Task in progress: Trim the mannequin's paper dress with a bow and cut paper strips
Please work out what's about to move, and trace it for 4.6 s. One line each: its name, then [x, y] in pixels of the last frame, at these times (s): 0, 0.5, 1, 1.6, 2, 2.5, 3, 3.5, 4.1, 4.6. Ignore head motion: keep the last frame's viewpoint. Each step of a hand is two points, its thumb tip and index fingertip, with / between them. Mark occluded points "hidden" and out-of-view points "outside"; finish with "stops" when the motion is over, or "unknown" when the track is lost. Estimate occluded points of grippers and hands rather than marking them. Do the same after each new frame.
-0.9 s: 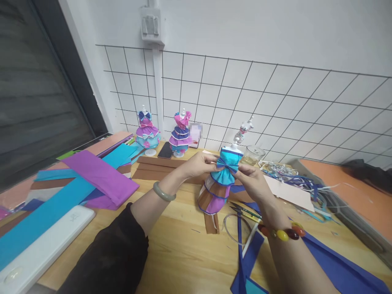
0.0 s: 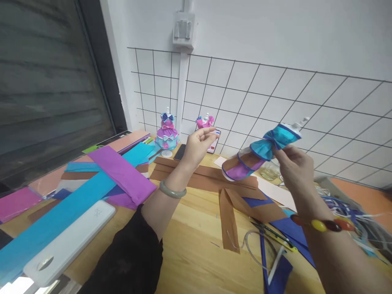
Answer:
mannequin in teal, brown and purple paper dress: [260, 153] [232, 144] [232, 144] [233, 144] [234, 145] [235, 148] stops
left hand: [218, 136]/[217, 129] [203, 129]/[205, 124] [207, 132]/[208, 129] [213, 138]/[213, 133] [210, 136]/[211, 131] [214, 138]/[215, 135] [217, 142]/[218, 139] [217, 143]/[219, 139] [230, 179]/[233, 176] [238, 203]/[243, 204]
right hand: [275, 148]/[272, 151] [243, 141]/[243, 143] [245, 141]/[243, 139] [254, 140]/[256, 135] [250, 120]/[253, 127] [250, 121]/[253, 128] [248, 123]/[252, 127] [261, 141]/[262, 145] [295, 242]/[286, 239] [296, 217]/[291, 213]

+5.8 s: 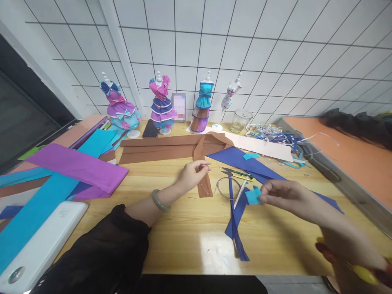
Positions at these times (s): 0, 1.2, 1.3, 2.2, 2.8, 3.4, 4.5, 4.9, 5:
small teal and blue paper piece: [254, 196] [209, 172] [209, 173] [192, 159] [190, 157] [193, 158] stops
left hand: [210, 168]/[211, 165] [214, 172]/[213, 171] [214, 173]/[212, 173] [199, 161]/[197, 158] [195, 157]/[195, 157] [197, 157]/[197, 158] stops
right hand: [260, 200]/[262, 201] [215, 174]/[215, 165] [213, 174]/[214, 166] [208, 184]/[206, 177] [218, 174]/[217, 169] [235, 182]/[233, 180] [245, 161]/[244, 162] [236, 163]/[234, 157] [229, 166]/[226, 160]

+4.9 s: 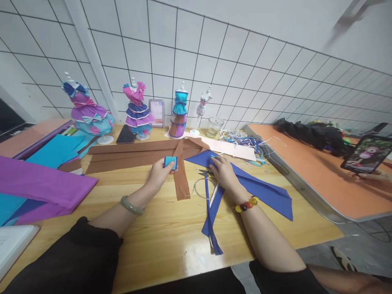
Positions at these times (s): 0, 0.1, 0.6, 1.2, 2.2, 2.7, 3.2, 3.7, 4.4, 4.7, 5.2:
small teal and blue paper piece: [171, 163] [171, 164] [171, 164] [170, 163] [180, 168] [184, 170] hidden hidden [187, 177] [194, 193] [187, 182]
narrow brown paper strip: [181, 180] [181, 180] [180, 181] [179, 170] [193, 169] [191, 178] [187, 174] [172, 158] [192, 186] [198, 209] [192, 197]
left hand: [176, 162]/[175, 163] [176, 162]/[175, 163] [177, 162]/[175, 164] [175, 162]/[174, 162] [180, 174]/[187, 164] [186, 182]/[192, 169] [179, 175]/[184, 166] [174, 161]/[179, 159] [185, 186]/[199, 177] [193, 199]/[205, 193] [187, 192]/[199, 180]
right hand: [211, 165]/[209, 160] [204, 169]/[202, 162] [180, 202]/[176, 190] [187, 185]/[185, 187] [202, 166]/[202, 168] [194, 170]/[193, 172] [197, 168]/[193, 168] [192, 174]/[188, 174] [195, 172]/[188, 166] [193, 176]/[185, 170] [200, 168]/[192, 166]

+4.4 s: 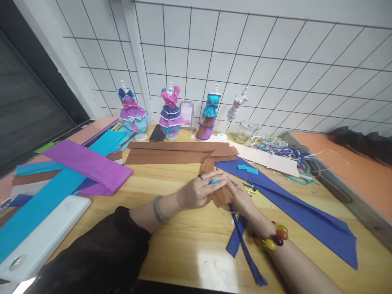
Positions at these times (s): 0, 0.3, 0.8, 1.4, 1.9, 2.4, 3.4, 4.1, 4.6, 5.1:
small teal and blue paper piece: [215, 181] [221, 200] [215, 188] [197, 161] [198, 161] [196, 161] [204, 173] stops
narrow brown paper strip: [220, 193] [226, 218] [221, 204] [208, 163] [208, 164] [206, 166] [217, 169] stops
left hand: [212, 191]/[229, 184] [220, 206]/[235, 203] [214, 197]/[230, 188] [201, 170]/[208, 160] [202, 170]/[209, 161] [201, 171]/[203, 158] [206, 177]/[212, 164] stops
right hand: [223, 178]/[215, 170] [221, 182]/[212, 174] [229, 174]/[219, 171] [213, 194]/[210, 183] [213, 195]/[209, 181] [219, 185]/[217, 179] [220, 187]/[219, 177] [218, 188]/[217, 178] [218, 188]/[217, 178] [218, 185]/[217, 181]

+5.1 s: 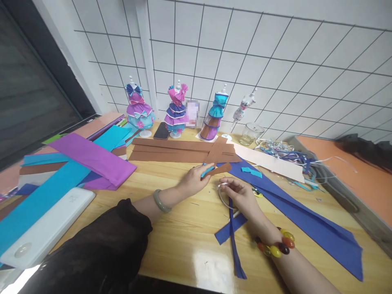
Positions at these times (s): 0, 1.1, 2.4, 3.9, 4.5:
small teal and blue paper piece: [207, 171] [207, 171] [215, 174] [216, 178] [216, 180]
narrow brown paper strip: [220, 168] [221, 167] [217, 167] [222, 199] [224, 199]
thin dark blue paper strip: [233, 237] [232, 234] [240, 247] stops
left hand: [209, 176]/[215, 164] [209, 176]/[215, 164] [217, 184]/[227, 176] [224, 188]/[219, 165] [223, 186]/[221, 169]

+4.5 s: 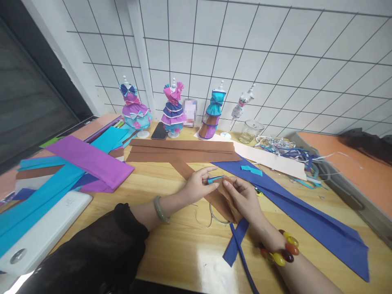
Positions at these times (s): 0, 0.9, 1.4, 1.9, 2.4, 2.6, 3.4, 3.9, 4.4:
left hand: [222, 186]/[219, 169] [218, 178]/[219, 172] [223, 185]/[225, 184] [216, 175]/[219, 186] [223, 187]/[225, 182] [223, 186]/[225, 181] [224, 187]/[220, 191] [224, 187]/[217, 193] [221, 186]/[213, 186]

